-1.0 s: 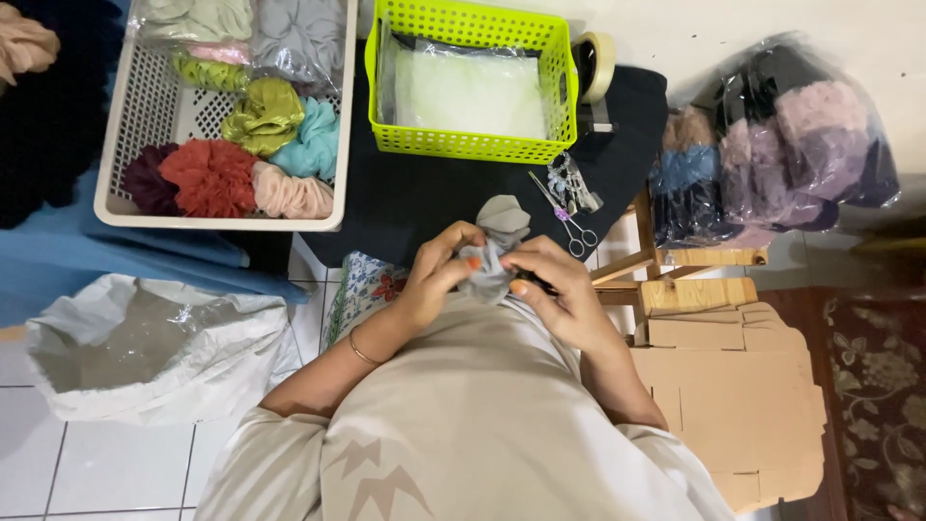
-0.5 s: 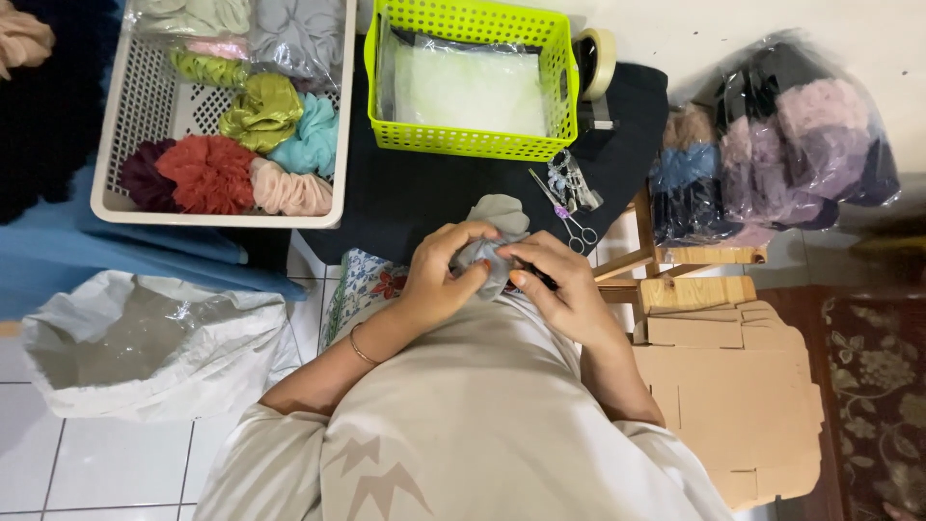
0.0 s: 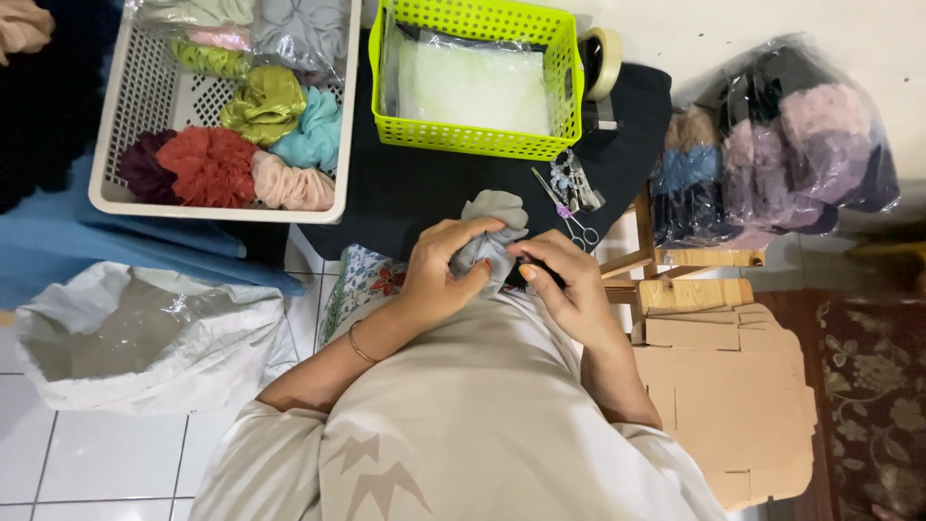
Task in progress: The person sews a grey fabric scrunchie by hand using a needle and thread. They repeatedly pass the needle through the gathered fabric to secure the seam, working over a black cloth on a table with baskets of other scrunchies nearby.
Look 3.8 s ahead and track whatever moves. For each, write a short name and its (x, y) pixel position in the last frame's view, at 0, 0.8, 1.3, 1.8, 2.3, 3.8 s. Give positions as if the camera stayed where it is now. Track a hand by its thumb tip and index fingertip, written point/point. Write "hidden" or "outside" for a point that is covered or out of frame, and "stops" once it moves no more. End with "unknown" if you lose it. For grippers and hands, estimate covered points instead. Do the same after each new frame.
left hand: (486, 264)/(503, 225) (488, 274)/(505, 222) (486, 273)/(503, 220) (485, 255)/(495, 228) (489, 263)/(496, 243) (499, 282)/(526, 241)
right hand: (524, 263)/(508, 249) (530, 257)/(516, 237) (524, 259)/(510, 243) (517, 281)/(501, 260) (534, 268)/(518, 250) (528, 291)/(511, 283)

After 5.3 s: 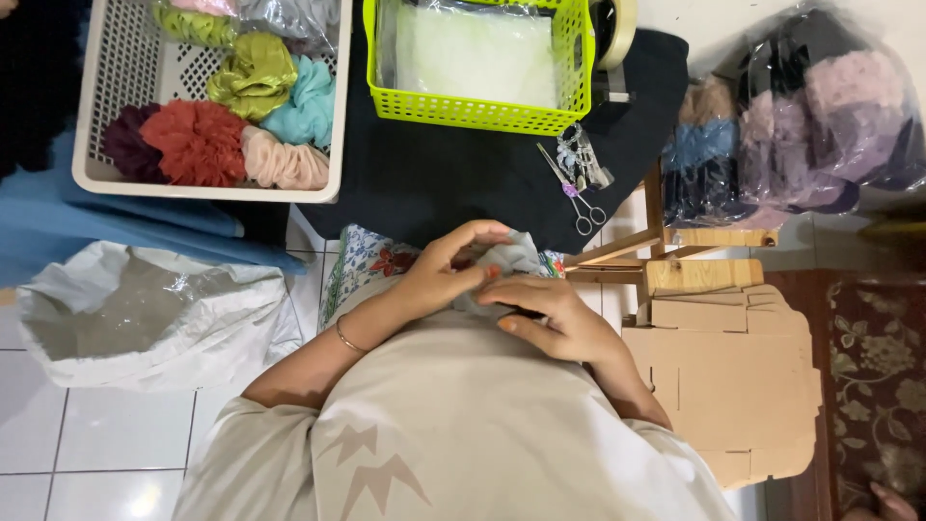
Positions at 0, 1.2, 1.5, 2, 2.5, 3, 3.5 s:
grey fabric scrunchie: (499, 269) (495, 273) (491, 253) (488, 243) (485, 230) stops
small black thread snips: (528, 311) (529, 302) (545, 293) (535, 311) (523, 276) (516, 278) (535, 247)
left hand: (492, 267)/(511, 227) (492, 273)/(513, 226) (487, 283)/(505, 215) (489, 261)/(496, 200) (490, 267)/(502, 202) (495, 260)/(498, 191) (489, 256)/(492, 197)
right hand: (502, 316)/(482, 296) (507, 301)/(490, 285) (528, 291)/(511, 280) (511, 309)/(492, 289) (501, 274)/(497, 253) (497, 272)/(491, 255) (525, 245)/(517, 218)

